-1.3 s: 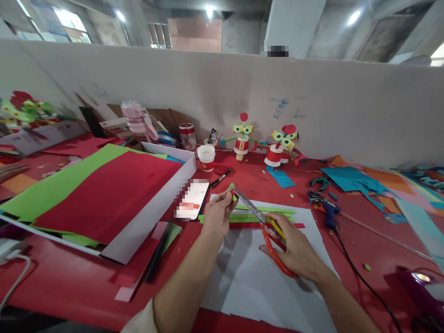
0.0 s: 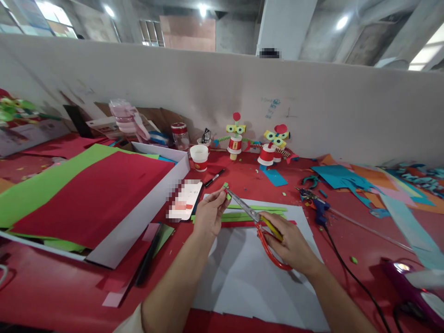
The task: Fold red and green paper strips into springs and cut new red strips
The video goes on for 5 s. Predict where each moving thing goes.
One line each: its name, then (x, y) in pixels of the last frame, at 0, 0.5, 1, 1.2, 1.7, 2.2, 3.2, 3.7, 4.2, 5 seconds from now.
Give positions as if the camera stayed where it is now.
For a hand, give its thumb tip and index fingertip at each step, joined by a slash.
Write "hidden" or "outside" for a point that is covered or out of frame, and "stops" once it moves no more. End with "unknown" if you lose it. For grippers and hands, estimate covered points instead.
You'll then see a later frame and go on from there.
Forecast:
scissors with yellow and red handles: (263, 226) (265, 195) (256, 186) (262, 187) stops
blue hot glue gun: (318, 206) (318, 206) (318, 206) (318, 206) (318, 206) (317, 201) (278, 203) (275, 210) (272, 220) (270, 222)
red and green folded paper spring: (227, 190) (230, 192) (234, 200) (237, 200) (245, 204) (242, 200) (231, 191) stops
left hand: (226, 192)/(223, 192) (232, 192)/(229, 189) (238, 196)/(236, 197) (242, 200)/(241, 197) (246, 204)/(244, 201) (241, 202)/(240, 197) (234, 194)/(230, 186) stops
right hand: (264, 233)/(257, 214) (267, 202)/(263, 190) (261, 188)/(256, 180) (246, 195)/(239, 188) (267, 208)/(264, 200) (315, 210)/(321, 213) (277, 216)/(280, 211) (273, 222)/(275, 207) (270, 230)/(277, 212) (270, 232)/(270, 217)

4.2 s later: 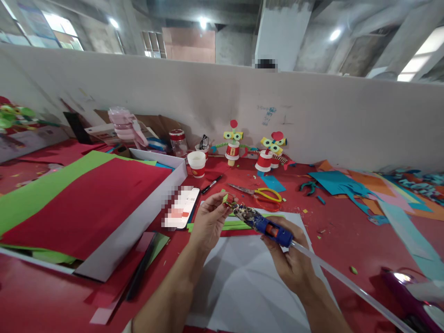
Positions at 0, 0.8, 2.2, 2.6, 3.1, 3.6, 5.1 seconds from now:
blue hot glue gun: (268, 228) (266, 231) (303, 210) stops
red and green folded paper spring: (226, 200) (225, 199) (239, 207) (243, 211) stops
left hand: (228, 203)/(224, 194) (227, 203)/(223, 194) (241, 211)/(239, 205) (245, 215)/(243, 208) (246, 216)/(246, 208) (244, 213)/(243, 213) (244, 218)/(241, 210)
right hand: (266, 239)/(272, 221) (266, 241)/(266, 226) (240, 215)/(242, 207) (247, 215)/(243, 210) (247, 216)/(242, 212) (300, 216)/(304, 215) (246, 220)/(243, 214)

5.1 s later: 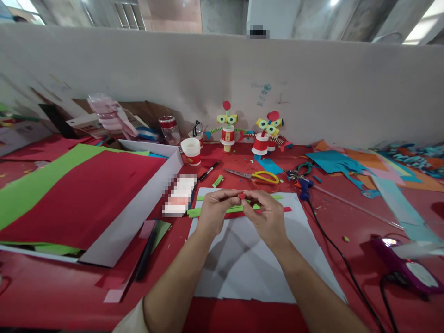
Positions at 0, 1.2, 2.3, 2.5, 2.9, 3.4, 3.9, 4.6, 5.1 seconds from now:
red and green folded paper spring: (241, 196) (232, 196) (241, 193) (241, 194) (234, 190) (240, 195) (232, 191) (240, 193) (244, 195)
left hand: (242, 200)/(239, 193) (232, 194)/(229, 188) (244, 199)/(240, 188) (244, 199)/(241, 187) (236, 192)/(235, 186) (238, 199)/(234, 191) (236, 194)/(234, 187) (241, 201)/(240, 191) (246, 203)/(239, 191)

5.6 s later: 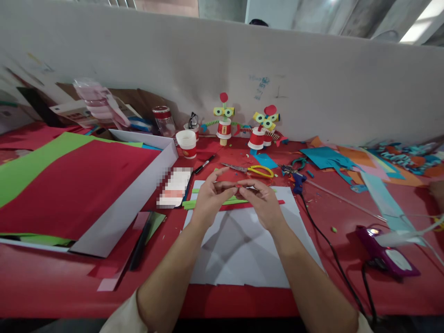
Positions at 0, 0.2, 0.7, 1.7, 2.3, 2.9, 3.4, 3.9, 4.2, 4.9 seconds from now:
blue hot glue gun: (296, 178) (296, 178) (296, 178) (296, 178) (296, 178) (296, 178) (296, 178) (296, 178) (296, 176) (267, 161)
red and green folded paper spring: (237, 186) (239, 185) (241, 185) (241, 191) (240, 184) (233, 184) (234, 190) (231, 182) (229, 181) (224, 172)
left hand: (238, 190)/(229, 170) (243, 192)/(237, 179) (244, 194)/(242, 180) (240, 190)/(239, 185) (240, 190)/(237, 177) (236, 185)/(235, 182) (239, 190)/(236, 190) (234, 184)/(232, 182) (227, 183)/(227, 179) (222, 179)/(221, 168)
right hand: (241, 189)/(239, 184) (245, 184)/(245, 181) (246, 185)/(247, 183) (242, 191)/(244, 187) (241, 190)/(245, 185) (241, 193)/(239, 181) (234, 197)/(231, 183) (294, 180)/(291, 179) (290, 186)/(294, 185) (268, 170)/(271, 170)

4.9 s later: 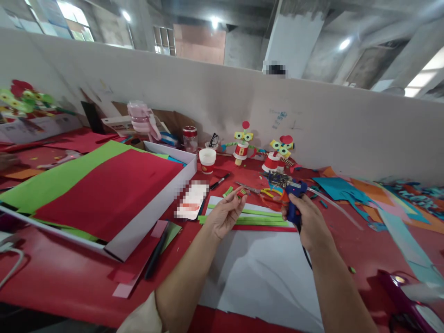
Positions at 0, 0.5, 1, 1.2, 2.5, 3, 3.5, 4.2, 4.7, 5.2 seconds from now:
blue hot glue gun: (290, 189) (273, 205) (270, 208) (270, 210) (268, 216) (268, 218) (285, 195) (300, 208) stops
left hand: (240, 199)/(240, 188) (239, 196)/(238, 186) (238, 195)/(235, 183) (238, 195)/(234, 183) (237, 194)/(233, 183) (236, 193)/(232, 183) (235, 192)/(233, 185) (241, 224)/(250, 221) (238, 253)/(248, 249) (229, 264)/(238, 265)
right hand: (286, 195)/(288, 196) (270, 218)/(268, 209) (269, 219)/(267, 209) (269, 221)/(268, 208) (269, 225)/(269, 212) (269, 226)/(269, 212) (283, 200)/(284, 201) (274, 217)/(272, 213) (257, 234)/(254, 231) (236, 259)/(225, 244)

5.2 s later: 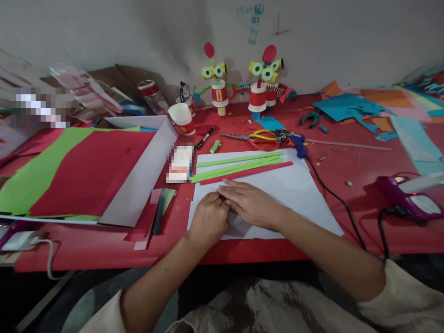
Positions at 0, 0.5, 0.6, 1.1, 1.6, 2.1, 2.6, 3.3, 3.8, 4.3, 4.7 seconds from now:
red and green folded paper spring: hidden hidden hidden hidden (228, 191) (227, 192) (230, 192) (231, 142) stops
left hand: (224, 208)/(235, 206) (228, 209)/(234, 207) (228, 209)/(236, 203) (226, 202)/(235, 188) (199, 191)/(200, 179) (202, 195)/(208, 182) (193, 144)/(193, 135) (199, 148)/(200, 140) (202, 148)/(200, 141) (225, 160)/(229, 154) (212, 156)/(219, 150)
right hand: (228, 203)/(215, 193) (231, 202)/(218, 192) (235, 195)/(221, 188) (244, 184)/(236, 180) (242, 198)/(226, 181) (232, 202)/(223, 197) (233, 197)/(219, 185) (229, 147)/(227, 146) (241, 150)/(232, 148) (231, 202)/(225, 204) (240, 142)/(229, 137)

